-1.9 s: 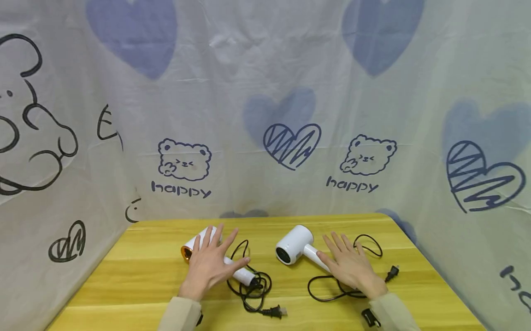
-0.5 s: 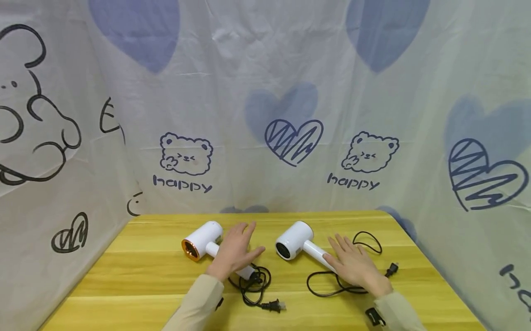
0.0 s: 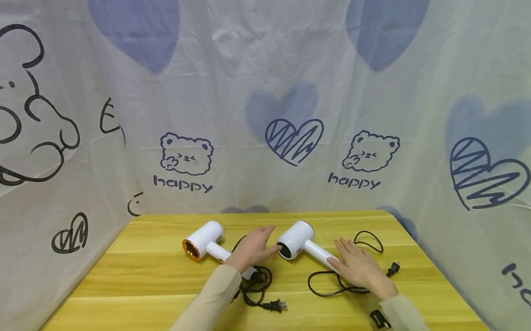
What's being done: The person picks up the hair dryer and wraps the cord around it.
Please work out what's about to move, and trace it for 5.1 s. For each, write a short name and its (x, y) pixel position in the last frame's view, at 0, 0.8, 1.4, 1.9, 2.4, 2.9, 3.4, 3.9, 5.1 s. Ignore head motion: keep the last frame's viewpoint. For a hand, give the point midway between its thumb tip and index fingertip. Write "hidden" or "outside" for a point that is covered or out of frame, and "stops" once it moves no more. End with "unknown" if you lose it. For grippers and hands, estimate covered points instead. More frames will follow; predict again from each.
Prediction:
white hair dryer with black rear grille and black cord: (309, 246) (309, 246) (308, 246) (301, 250) (291, 239) (282, 234) (276, 228) (271, 221) (275, 228)
left hand: (276, 232) (291, 234) (292, 237) (283, 243) (272, 234) (265, 227) (258, 219) (253, 215) (260, 220)
right hand: (326, 245) (330, 252) (339, 261) (342, 271) (330, 257) (327, 237) (327, 229) (330, 218) (322, 217)

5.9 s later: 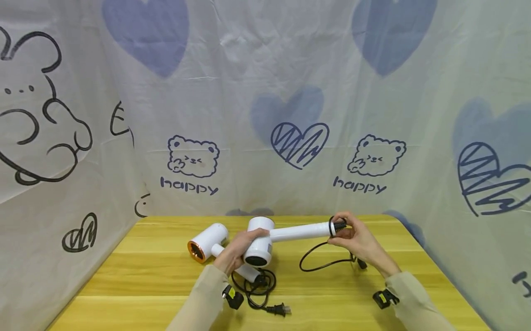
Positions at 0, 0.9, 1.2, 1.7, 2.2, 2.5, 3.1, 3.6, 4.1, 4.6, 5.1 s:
white hair dryer with black rear grille and black cord: (278, 234) (274, 238) (275, 238) (276, 245) (274, 241) (271, 242) (275, 238) (275, 227) (275, 225) stops
left hand: (265, 230) (260, 229) (262, 229) (264, 233) (261, 230) (259, 230) (258, 226) (257, 220) stops
right hand: (326, 228) (320, 225) (318, 236) (313, 260) (315, 247) (313, 252) (317, 251) (316, 226) (319, 213) (326, 204) (326, 206)

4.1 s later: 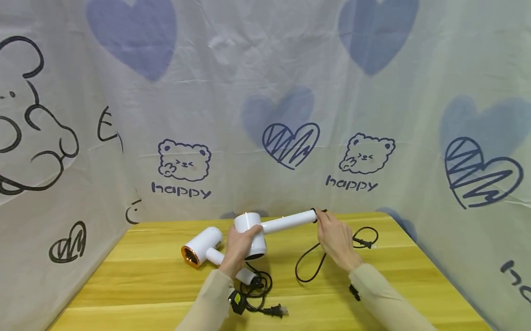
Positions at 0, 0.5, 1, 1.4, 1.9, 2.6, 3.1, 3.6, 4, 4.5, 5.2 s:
white hair dryer with black rear grille and black cord: (269, 226) (267, 222) (271, 224) (273, 225) (272, 224) (265, 234) (263, 235) (267, 229) (267, 222) (264, 218) (260, 214)
left hand: (251, 223) (251, 220) (255, 221) (259, 225) (259, 223) (254, 228) (250, 225) (252, 216) (249, 212) (245, 210) (243, 212)
right hand: (312, 212) (319, 203) (319, 205) (321, 202) (313, 214) (313, 228) (311, 234) (307, 231) (306, 223) (306, 215) (305, 224)

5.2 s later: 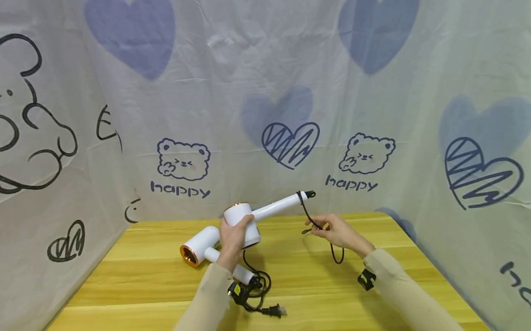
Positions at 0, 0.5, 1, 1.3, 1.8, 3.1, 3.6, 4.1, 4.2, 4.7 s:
white hair dryer with black rear grille and black cord: (259, 214) (259, 215) (263, 219) (266, 223) (264, 232) (262, 223) (258, 219) (258, 218) (258, 217) (263, 218)
left hand: (242, 212) (243, 213) (250, 219) (255, 222) (253, 226) (245, 215) (242, 213) (244, 213) (245, 214) (253, 217)
right hand: (304, 224) (301, 225) (307, 223) (313, 223) (316, 220) (303, 219) (305, 228) (312, 239) (315, 240) (319, 233)

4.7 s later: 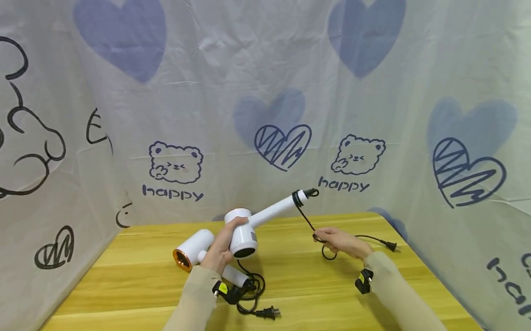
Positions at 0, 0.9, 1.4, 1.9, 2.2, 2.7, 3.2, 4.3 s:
white hair dryer with black rear grille and black cord: (256, 220) (259, 239) (260, 237) (257, 226) (258, 224) (251, 217) (253, 217) (258, 221)
left hand: (246, 219) (248, 228) (244, 225) (239, 218) (238, 216) (234, 213) (236, 214) (246, 217)
right hand: (312, 234) (309, 214) (307, 212) (303, 216) (301, 221) (304, 225) (302, 234) (309, 225)

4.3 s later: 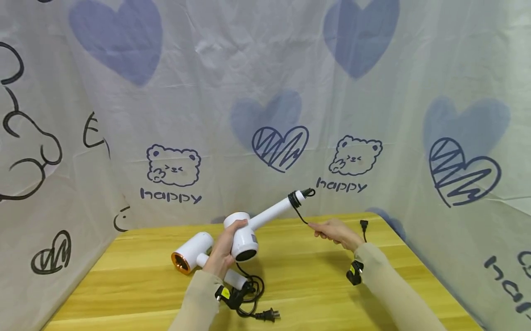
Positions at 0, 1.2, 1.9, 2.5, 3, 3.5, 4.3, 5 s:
white hair dryer with black rear grille and black cord: (256, 222) (263, 239) (260, 238) (261, 240) (255, 226) (250, 222) (244, 218) (247, 217)
left hand: (245, 219) (249, 228) (245, 228) (245, 230) (238, 219) (231, 218) (231, 218) (236, 218)
right hand: (307, 226) (303, 207) (298, 209) (299, 215) (298, 213) (293, 221) (301, 236) (314, 231)

